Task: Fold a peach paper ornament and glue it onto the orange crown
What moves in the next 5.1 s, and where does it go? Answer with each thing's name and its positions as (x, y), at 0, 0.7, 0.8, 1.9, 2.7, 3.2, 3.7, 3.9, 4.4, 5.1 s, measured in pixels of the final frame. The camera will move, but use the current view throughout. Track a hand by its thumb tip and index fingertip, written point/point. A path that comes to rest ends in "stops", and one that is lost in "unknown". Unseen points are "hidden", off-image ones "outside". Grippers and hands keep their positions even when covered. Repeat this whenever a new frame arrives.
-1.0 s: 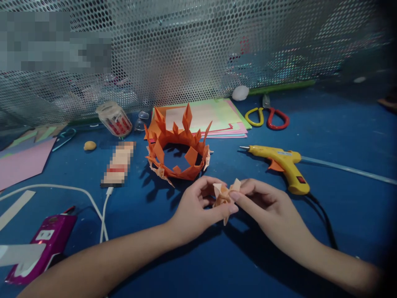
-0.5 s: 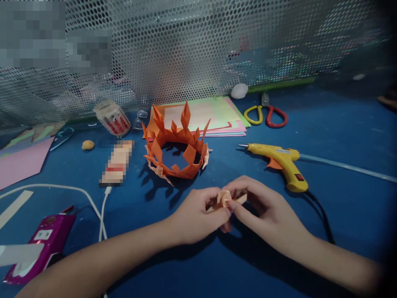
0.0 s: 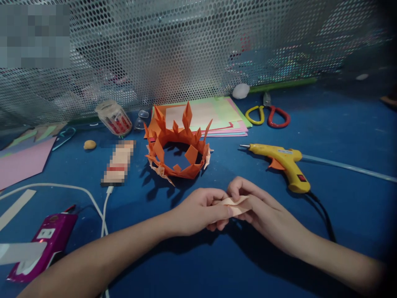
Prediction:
peach folded paper ornament: (233, 204) (224, 200) (225, 200) (224, 187) (234, 202) (223, 191) (217, 184) (214, 181) stops
yellow hot glue gun: (282, 159) (282, 159) (282, 159) (282, 159) (282, 159) (282, 159) (281, 144) (281, 139) (292, 151) (278, 168)
left hand: (240, 210)/(234, 217) (239, 205)/(231, 212) (239, 203)/(230, 210) (230, 191)/(225, 191) (239, 200)/(235, 197) (228, 191)/(219, 194) (222, 181)/(206, 187) (218, 179)/(206, 187) (214, 174)/(206, 185) (215, 174)/(207, 186)
right hand: (231, 200)/(236, 203) (229, 193)/(223, 188) (228, 194)/(221, 189) (229, 193)/(228, 190) (231, 199)/(221, 194) (241, 179)/(253, 186) unknown

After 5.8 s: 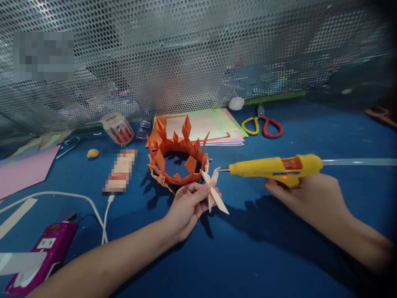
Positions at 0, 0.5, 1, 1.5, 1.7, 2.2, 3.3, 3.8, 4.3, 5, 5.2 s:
peach folded paper ornament: (213, 190) (213, 189) (212, 188) (212, 188) (212, 188) (216, 189) (227, 198) (227, 204) (229, 207) (229, 204) (226, 203)
yellow hot glue gun: (283, 169) (281, 171) (280, 175) (275, 178) (279, 168) hidden (289, 163) stops
left hand: (214, 184)/(207, 195) (215, 184)/(208, 195) (213, 183)/(207, 193) (214, 184)/(207, 193) (214, 184)/(205, 194) (217, 186)/(206, 194) (226, 200)/(224, 189) (224, 203)/(231, 202) (225, 210)/(234, 211) (225, 203)/(225, 200) (223, 201)/(223, 197)
right hand: (269, 178)/(284, 188) (266, 175)/(283, 192) (269, 175)/(285, 196) (267, 178)/(278, 195) (269, 175)/(289, 191) unknown

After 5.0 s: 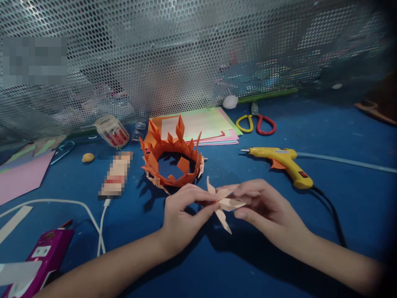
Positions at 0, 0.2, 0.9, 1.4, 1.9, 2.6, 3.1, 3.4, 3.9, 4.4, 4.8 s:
peach folded paper ornament: (223, 204) (220, 203) (223, 204) (223, 206) (222, 207) (223, 212) (222, 214) (221, 212) (221, 213) (214, 199) (221, 201)
left hand: (219, 203)/(219, 200) (217, 201)/(217, 197) (217, 205)/(224, 195) (225, 206)/(224, 203) (222, 205)/(222, 205) (229, 214)/(227, 209) (227, 212)/(227, 210) (223, 205)/(221, 210) (222, 206)/(223, 213) (220, 205)/(216, 197) (225, 209)/(222, 197)
right hand: (234, 210)/(235, 198) (234, 205)/(232, 206) (229, 199)/(239, 208) (225, 204)/(237, 203) (224, 205)/(221, 204) (224, 210)/(221, 213) (226, 214)/(223, 211) (223, 209)/(219, 210) (223, 210)/(226, 218) (230, 202)/(224, 192) (226, 199)/(225, 200)

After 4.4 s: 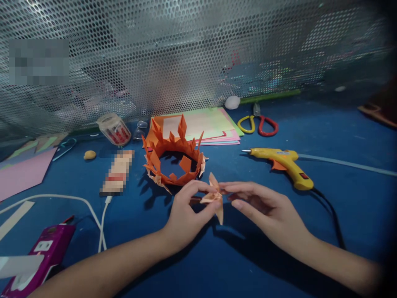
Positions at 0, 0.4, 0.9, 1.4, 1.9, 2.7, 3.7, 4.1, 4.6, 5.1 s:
peach folded paper ornament: (215, 198) (222, 201) (219, 200) (217, 195) (220, 198) (222, 193) (225, 197) (226, 196) (223, 203) (224, 207)
left hand: (221, 204)/(217, 196) (226, 209)/(223, 197) (223, 203)/(223, 199) (220, 197)/(203, 186) (227, 200)/(210, 178) (226, 210)/(225, 207) (221, 197)/(202, 188) (233, 215)/(211, 196) (230, 208)/(223, 203) (225, 197)/(212, 197)
right hand: (231, 202)/(225, 192) (227, 198)/(226, 199) (226, 199)/(228, 205) (226, 208)/(221, 220) (224, 207)/(226, 209) (225, 206)/(227, 208) (238, 199)/(234, 212) (237, 200)/(234, 209) (234, 206)/(228, 207) (234, 200)/(221, 202)

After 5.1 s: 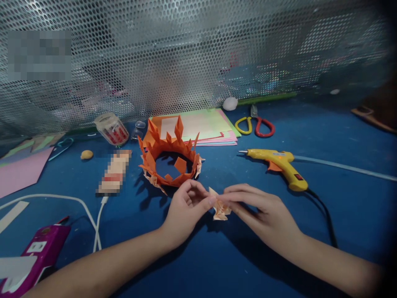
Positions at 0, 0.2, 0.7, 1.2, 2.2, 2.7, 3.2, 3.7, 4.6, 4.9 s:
peach folded paper ornament: (219, 207) (217, 208) (219, 209) (222, 214) (220, 198) (218, 191) (218, 191) (220, 196) stops
left hand: (220, 197)/(207, 197) (218, 198)/(203, 197) (217, 203)/(218, 202) (215, 202)/(218, 207) (214, 196)/(210, 199) (213, 200)/(208, 203) (221, 203)/(222, 203) (222, 209)/(224, 214) (221, 206)/(219, 207) (222, 206)/(219, 210)
right hand: (229, 201)/(217, 202) (226, 202)/(216, 202) (229, 200)/(217, 202) (225, 200)/(221, 197) (223, 201)/(224, 198) (225, 195)/(224, 194) (223, 205)/(219, 202) (227, 206)/(225, 209) (234, 209)/(219, 211) (233, 209)/(213, 210)

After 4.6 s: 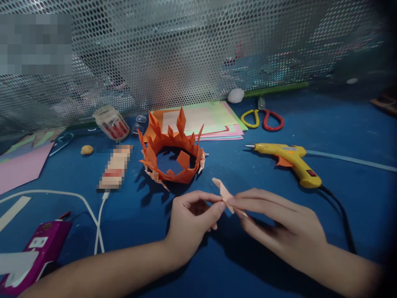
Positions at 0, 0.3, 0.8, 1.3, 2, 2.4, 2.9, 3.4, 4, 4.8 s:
peach folded paper ornament: (225, 195) (224, 195) (222, 196) (216, 194) (228, 196) (229, 196) (230, 194) (227, 195) (229, 200) (227, 196)
left hand: (228, 204)/(225, 204) (229, 204)/(225, 208) (228, 203)/(223, 208) (221, 196)/(213, 208) (238, 204)/(232, 201) (239, 208)/(227, 202) (236, 204)/(229, 210) (240, 207)/(225, 213) (224, 215)/(223, 217) (225, 208)/(227, 207)
right hand: (242, 207)/(226, 209) (240, 207)/(219, 208) (240, 207)/(223, 208) (237, 214)/(217, 202) (253, 215)/(228, 212) (252, 214)/(230, 216) (251, 212)/(232, 214) (247, 213)/(232, 215) (238, 203)/(228, 201) (240, 200)/(233, 203)

